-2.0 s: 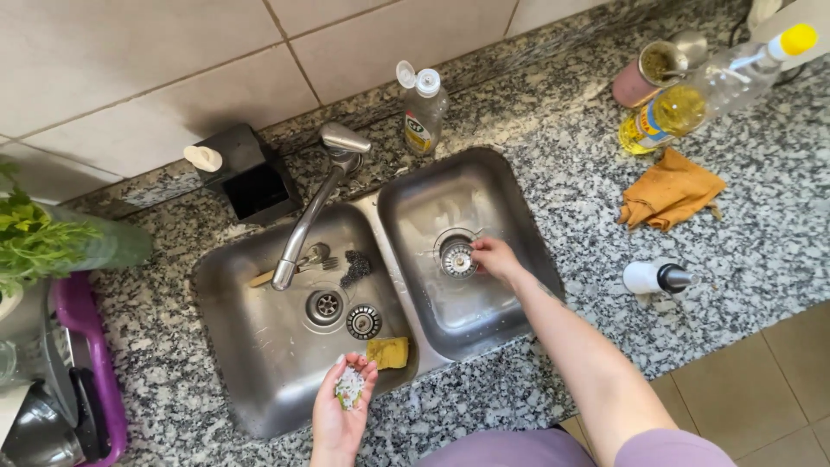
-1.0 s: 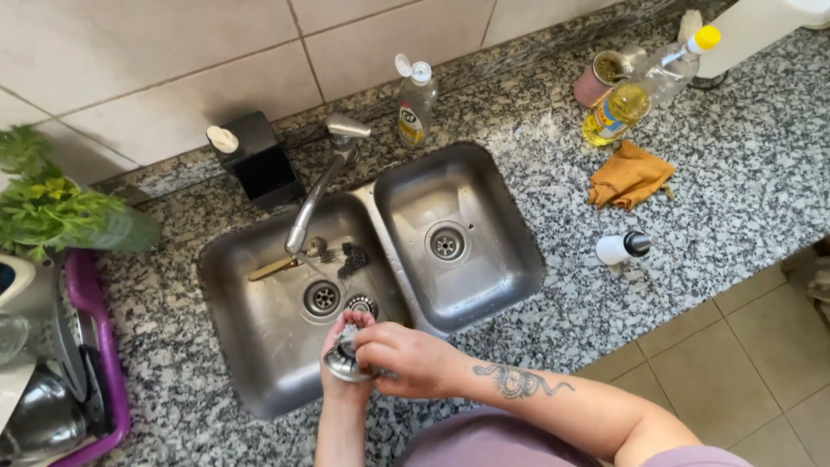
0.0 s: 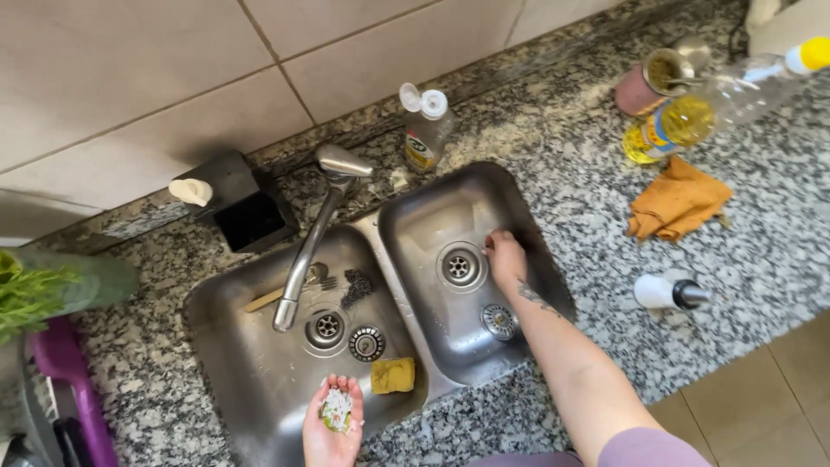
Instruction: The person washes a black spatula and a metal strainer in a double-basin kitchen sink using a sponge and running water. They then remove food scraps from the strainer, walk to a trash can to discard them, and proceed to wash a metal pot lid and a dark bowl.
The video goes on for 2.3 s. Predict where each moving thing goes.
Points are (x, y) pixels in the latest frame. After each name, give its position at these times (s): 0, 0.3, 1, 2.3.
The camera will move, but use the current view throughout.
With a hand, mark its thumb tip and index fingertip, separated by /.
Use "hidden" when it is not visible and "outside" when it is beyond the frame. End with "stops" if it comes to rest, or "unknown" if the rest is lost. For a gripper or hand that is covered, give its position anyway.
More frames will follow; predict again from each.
handful of white and green food scraps: (336, 410) (350, 392) (382, 389) outside
left hand: (327, 384)/(334, 377) (341, 365)/(348, 361) (379, 360)/(388, 355) outside
right hand: (486, 251)/(489, 246) (482, 250)/(482, 250) (455, 419)/(459, 399) outside

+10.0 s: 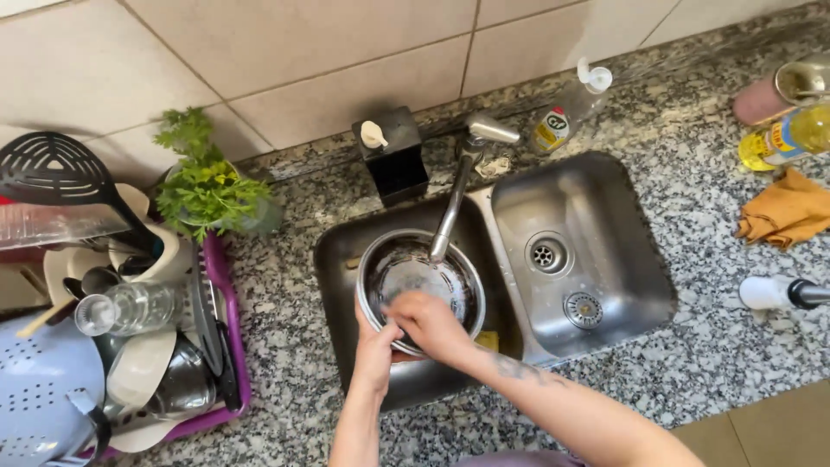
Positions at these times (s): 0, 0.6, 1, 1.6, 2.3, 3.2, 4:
dark purple pot lid with metal underside: (420, 291) (402, 291) (413, 301) (366, 327) (391, 358) (404, 359) (423, 344)
dark steel wool scrubber: hidden (390, 325) (417, 252) (487, 326) hidden hidden hidden
clear Cif dish soap bottle: (568, 114) (568, 114) (568, 114) (568, 114) (460, 277) (440, 312) (527, 267)
left hand: (397, 332)/(361, 285) (387, 341)/(343, 287) (397, 349)/(354, 294) (341, 368)/(312, 311) (367, 421)/(319, 376) (373, 425)/(332, 369) (396, 409)/(346, 355)
right hand: (390, 315)/(385, 316) (395, 319)/(392, 316) (424, 260)/(421, 258) (529, 207)/(553, 194) (448, 323)/(419, 328) (428, 387)/(392, 359) (523, 301)/(510, 312)

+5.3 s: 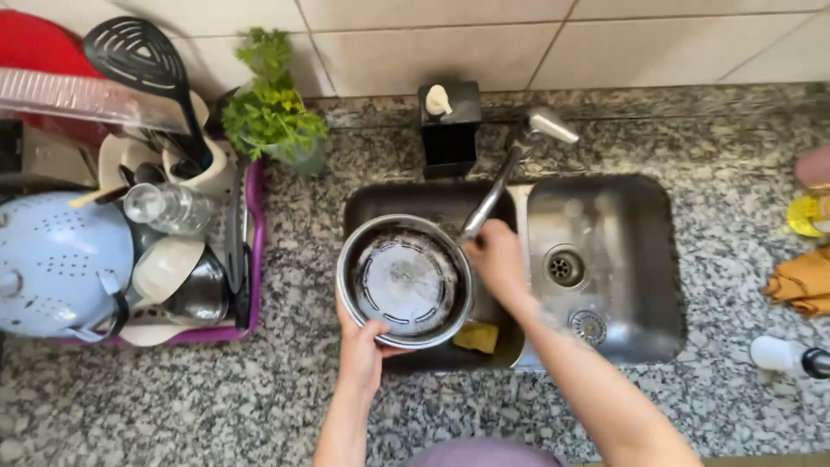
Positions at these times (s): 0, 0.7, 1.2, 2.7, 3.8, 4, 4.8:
dark purple pot lid with metal underside: (405, 282) (409, 280) (406, 275) (430, 308) (427, 304) (428, 314) (431, 299)
dark steel wool scrubber: (472, 241) (419, 248) (392, 317) hidden (423, 231) (383, 238) (454, 233)
left hand: (387, 329)/(345, 281) (394, 326)/(357, 267) (386, 322)/(346, 257) (382, 326)/(383, 261) (381, 314)/(386, 259) (386, 299)/(392, 254) (396, 335)/(379, 269)
right hand: (470, 245)/(472, 239) (425, 269)/(419, 260) (393, 317)/(385, 314) (400, 245)/(409, 230) (419, 244)/(427, 230) (386, 271)/(393, 251) (444, 235)/(453, 226)

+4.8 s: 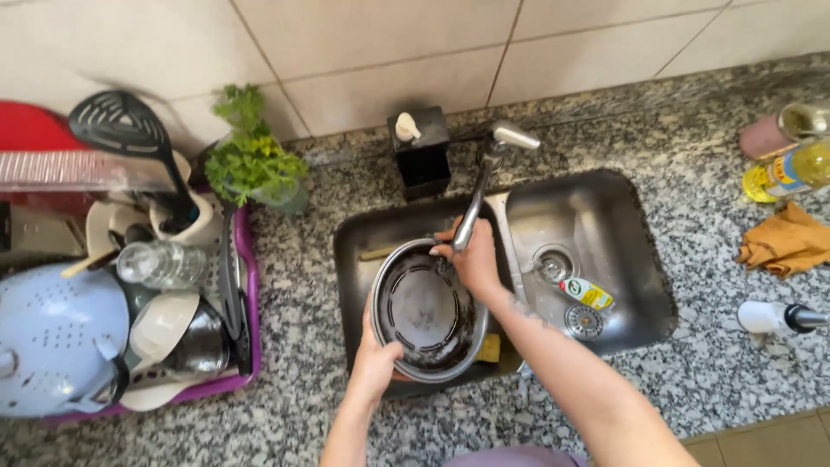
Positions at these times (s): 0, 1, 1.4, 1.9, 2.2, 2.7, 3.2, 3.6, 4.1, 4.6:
dark purple pot lid with metal underside: (428, 310) (431, 301) (413, 290) (401, 287) (404, 280) (406, 276) (385, 273) (393, 272) (423, 298) (432, 317)
dark steel wool scrubber: (441, 246) (397, 316) (406, 340) (431, 247) (387, 326) (392, 276) (431, 301) (430, 300) (443, 237) (447, 257)
left hand: (399, 350)/(374, 289) (406, 346)/(375, 288) (392, 340)/(351, 275) (382, 336)/(342, 274) (373, 296)/(343, 275) (374, 298)/(343, 276) (343, 291)/(324, 275) (360, 297)/(329, 278) (398, 344)/(364, 286) (395, 350)/(377, 288)
right hand: (431, 248)/(438, 238) (397, 301)/(389, 301) (402, 338)/(393, 335) (447, 265)/(434, 264) (381, 325)/(379, 319) (404, 299)/(396, 295) (429, 330)/(427, 315) (435, 327)/(433, 321) (459, 259)/(445, 258) (415, 261)/(407, 240)

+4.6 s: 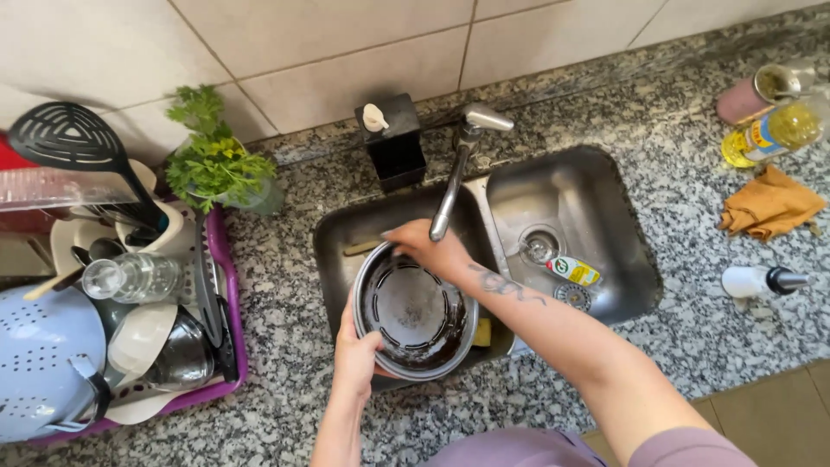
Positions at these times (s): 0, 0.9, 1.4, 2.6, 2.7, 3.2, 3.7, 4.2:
dark purple pot lid with metal underside: (415, 309) (388, 274) (412, 280) (418, 277) (428, 275) (408, 252) (419, 289) (415, 292)
dark steel wool scrubber: (429, 247) (439, 279) (385, 306) (431, 245) (414, 234) hidden hidden hidden
left hand: (379, 345)/(357, 284) (379, 329)/(331, 281) (393, 331)/(356, 282) (403, 328)/(360, 274) (409, 325)/(365, 271) (433, 325)/(398, 261) (369, 245)/(383, 274) (364, 265)/(385, 273)
right hand: (397, 252)/(386, 233) (436, 269)/(446, 255) (405, 315)/(381, 311) (429, 239)/(442, 249) (415, 220)/(423, 221) (411, 265)/(408, 264) (456, 227)/(457, 242) (404, 259)/(393, 260)

